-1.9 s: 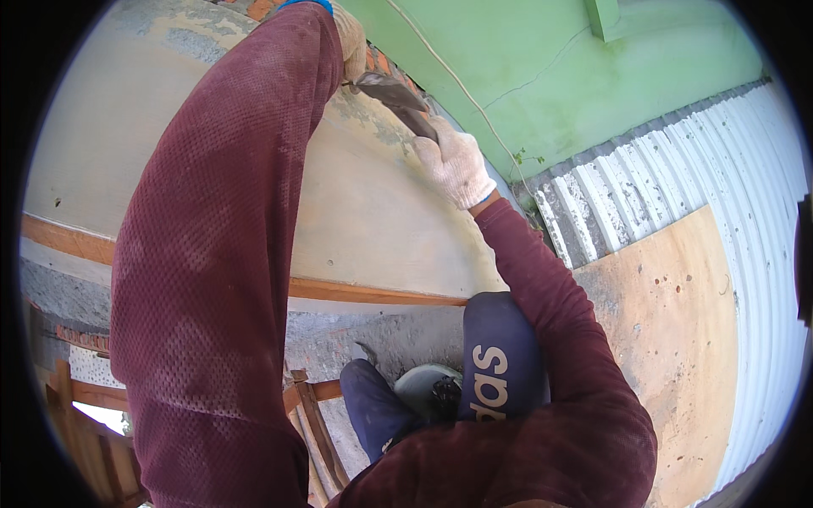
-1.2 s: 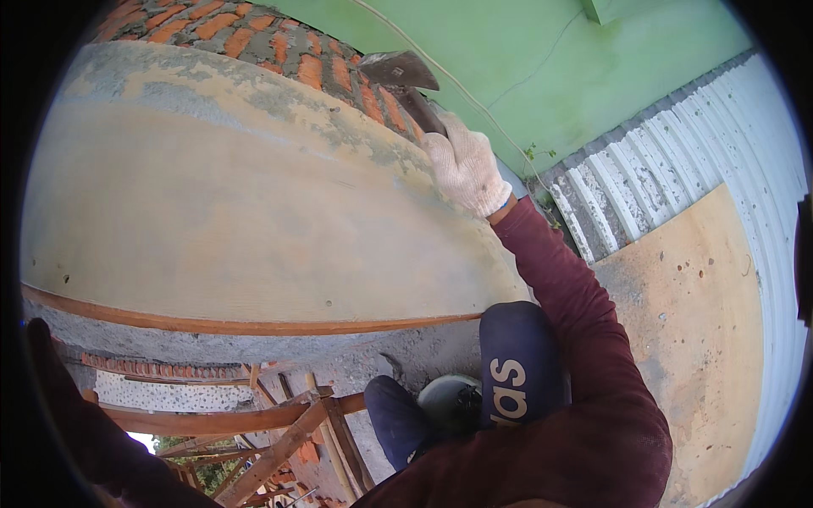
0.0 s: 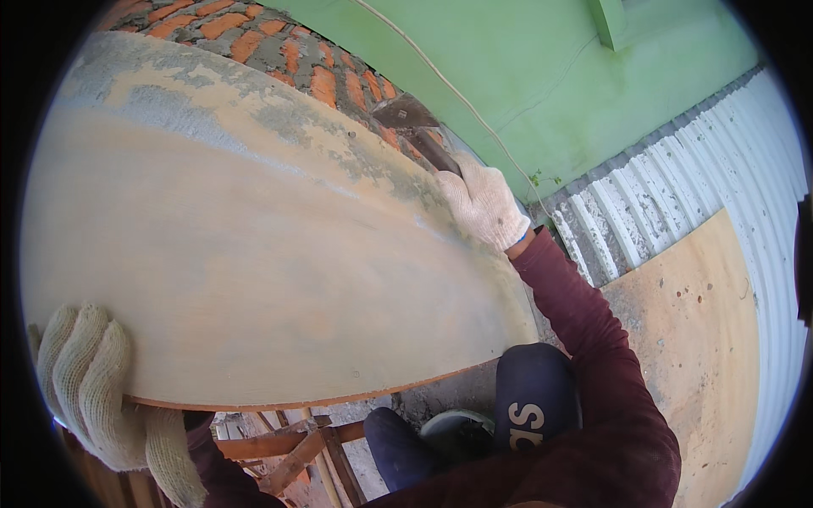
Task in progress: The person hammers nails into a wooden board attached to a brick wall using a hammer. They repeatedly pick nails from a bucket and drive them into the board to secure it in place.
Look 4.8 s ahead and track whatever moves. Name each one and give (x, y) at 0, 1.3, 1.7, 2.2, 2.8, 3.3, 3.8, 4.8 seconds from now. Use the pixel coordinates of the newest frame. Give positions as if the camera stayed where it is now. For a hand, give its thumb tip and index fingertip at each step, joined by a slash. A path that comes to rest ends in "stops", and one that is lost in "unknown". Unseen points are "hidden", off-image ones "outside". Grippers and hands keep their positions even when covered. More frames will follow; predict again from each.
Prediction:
hatchet-style hammer with dark handle: (434, 151) (456, 191) (460, 161) (540, 288) (570, 361) (570, 376) (558, 375) (590, 318)
right hand: (439, 176)/(450, 172) (405, 151)/(418, 157) (448, 182)/(465, 182) (546, 302)/(553, 295) (567, 376)/(572, 355) (563, 391)/(569, 377) (552, 393)/(561, 379) (571, 335)/(586, 324)

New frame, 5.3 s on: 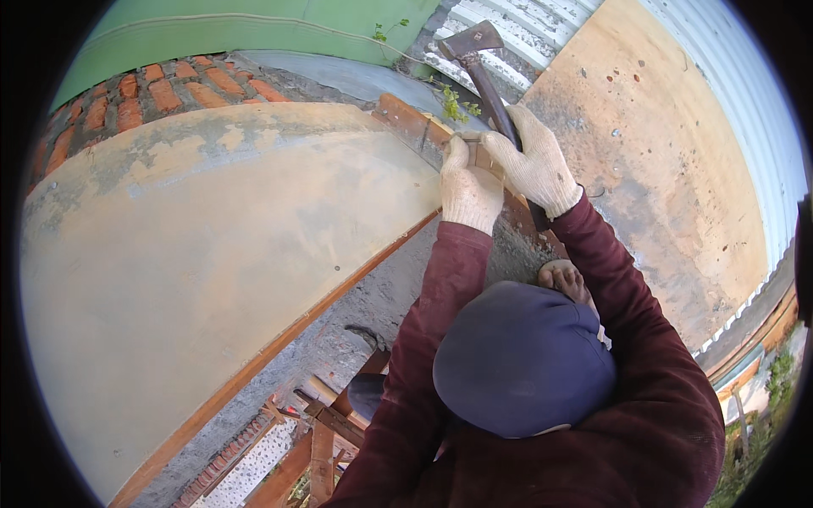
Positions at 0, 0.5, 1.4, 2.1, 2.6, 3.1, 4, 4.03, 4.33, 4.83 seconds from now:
hatchet-style hammer with dark handle: (500, 117) (558, 136) (461, 100) (398, 98) (520, 107) (498, 109) (418, 112) (415, 111) (417, 113) (411, 120)
long steel nail: (455, 140) (414, 136) hidden (397, 128) (400, 121) (397, 119) (389, 125) stops
left hand: (451, 137)/(469, 129) (411, 128)/(415, 124) (474, 134)/(471, 125) (399, 122)/(411, 105) (392, 122)/(395, 117) (390, 122)/(393, 116) (388, 125)/(385, 114) (388, 125)/(385, 114) (388, 122)/(383, 112) (402, 115)/(400, 98)
right hand: (493, 137)/(502, 122) (550, 163)/(555, 157) (458, 121)/(475, 106) (395, 118)/(410, 100) (512, 131)/(520, 121) (491, 135)/(499, 117) (438, 124)/(436, 105) (436, 123)/(431, 102) (440, 121)/(427, 97) (429, 127)/(421, 105)

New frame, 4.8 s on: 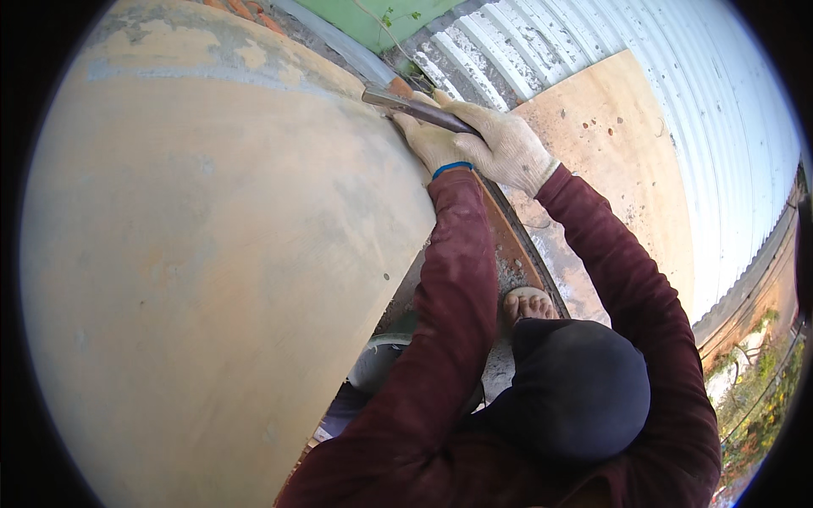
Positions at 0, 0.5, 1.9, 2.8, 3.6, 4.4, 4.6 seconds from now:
hatchet-style hammer with dark handle: (440, 118) (433, 127) (409, 95) (435, 101) (532, 171) (474, 120) (475, 119)
long steel nail: (386, 116) hidden (464, 300) hidden (387, 103) (376, 100) (378, 101)
left hand: (410, 107)/(412, 90) (517, 213)/(511, 216) (471, 302)/(473, 284) (420, 115)/(432, 123) (403, 90)/(402, 85) (392, 89)/(394, 80) (397, 93)/(395, 84)
right hand: (459, 132)/(453, 107) (451, 143)/(459, 129) (401, 112)/(404, 97) (428, 118)/(435, 121) (539, 174)/(514, 165) (488, 135)/(476, 118) (493, 135)/(481, 119)

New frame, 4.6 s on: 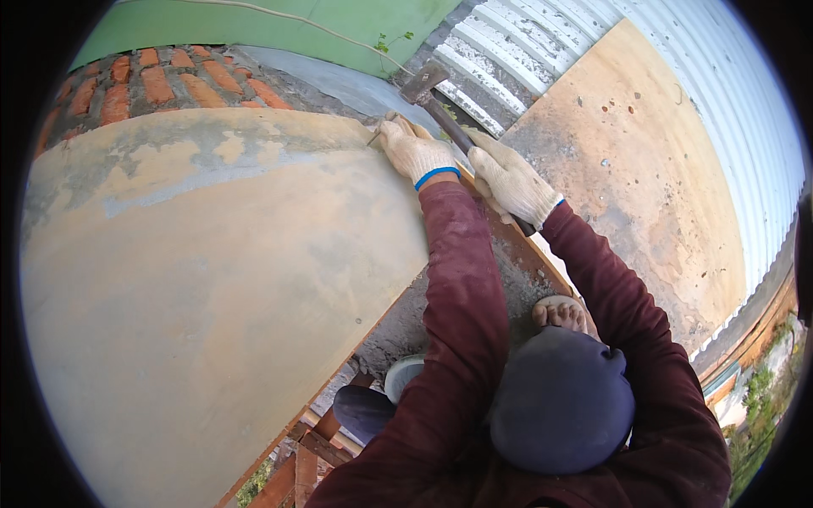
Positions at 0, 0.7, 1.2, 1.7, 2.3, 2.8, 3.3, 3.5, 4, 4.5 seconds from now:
hatchet-style hammer with dark handle: (460, 137) (456, 150) (469, 131) (469, 129) (525, 173) (560, 228) (550, 226) (532, 251) (529, 242) (523, 264)
long steel nail: (373, 137) (369, 139) (370, 138) (366, 138) (360, 143) (454, 99) (454, 394) hidden hidden hidden
left hand: (388, 127)/(387, 116) (379, 127)/(382, 110) (406, 120)/(385, 113) (402, 125)/(379, 119) (385, 127)/(392, 114) (469, 122)/(469, 115) (433, 390)/(435, 382) (437, 384)/(439, 374) (450, 356)/(449, 359) (457, 358)/(456, 367)
right hand: (478, 151)/(468, 135) (476, 160)/(467, 145) (482, 144)/(476, 131) (468, 153)/(463, 121) (526, 195)/(522, 181) (551, 256)/(558, 224) (553, 297)/(562, 274) (545, 320)/(554, 293) (532, 348)/(537, 319) (526, 356)/(527, 326)

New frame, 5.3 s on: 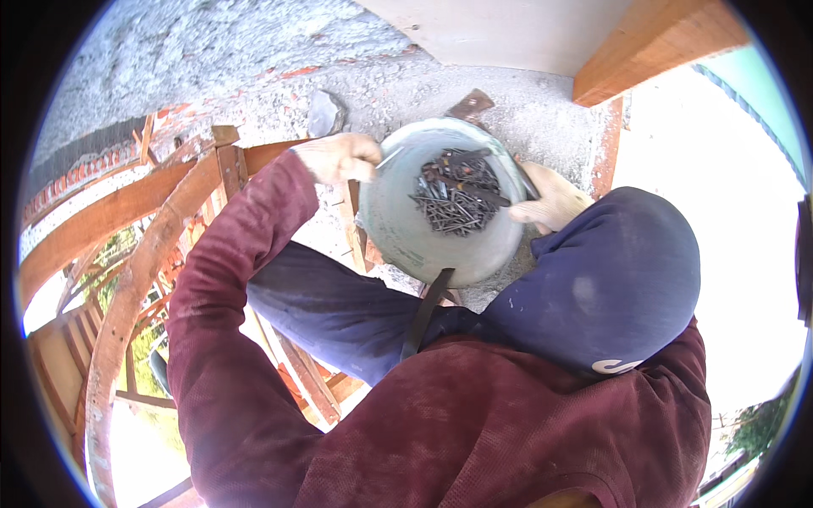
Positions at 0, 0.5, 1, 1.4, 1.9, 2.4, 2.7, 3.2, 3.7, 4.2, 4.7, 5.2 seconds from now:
hatchet-style hammer with dark handle: (518, 171) (539, 165) (625, 256) (713, 368) outside outside outside (577, 473) (583, 312) (631, 251) (681, 105) (645, 47)
green plastic bucket of nails: (443, 202) (343, 150) (393, 182) stops
steel nail: (386, 159) (460, 199) (586, 282) (682, 366) outside hidden hidden hidden outside outside outside (587, 0)
left hand: (372, 175)/(369, 169) (285, 145)/(283, 142) (501, 236)/(487, 226) (668, 382)/(657, 370) outside unknown
right hand: (511, 214)/(510, 189) (555, 203)/(559, 182) (611, 275)/(612, 273) (719, 387)/(686, 366) outside outside outside/(496, 504) outside/(551, 453) (571, 371)/(538, 320) (649, 293)/(593, 255) (682, 126)/(661, 120) (644, 58)/(623, 64)

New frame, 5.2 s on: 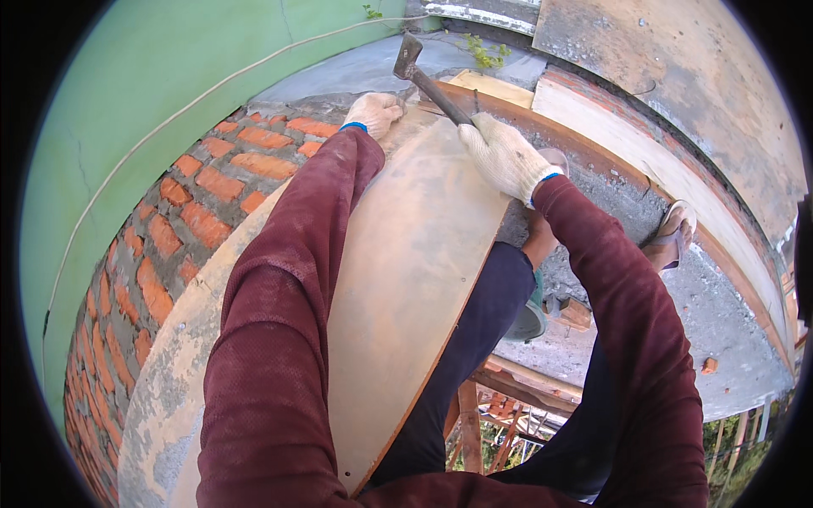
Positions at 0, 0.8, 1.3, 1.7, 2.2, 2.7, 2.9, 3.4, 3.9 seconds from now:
hatchet-style hammer with dark handle: (448, 108) (446, 115) (444, 96) (448, 92) (467, 63) (491, 66) (443, 100) (466, 65) (444, 124)
right hand: (463, 129)/(475, 135) (459, 128)/(470, 127) (458, 117)/(471, 120) (458, 114)/(473, 117) (465, 95)/(475, 101) (468, 102)/(481, 109) (457, 122)/(474, 127) (460, 109)/(478, 112) (453, 145)/(470, 153)

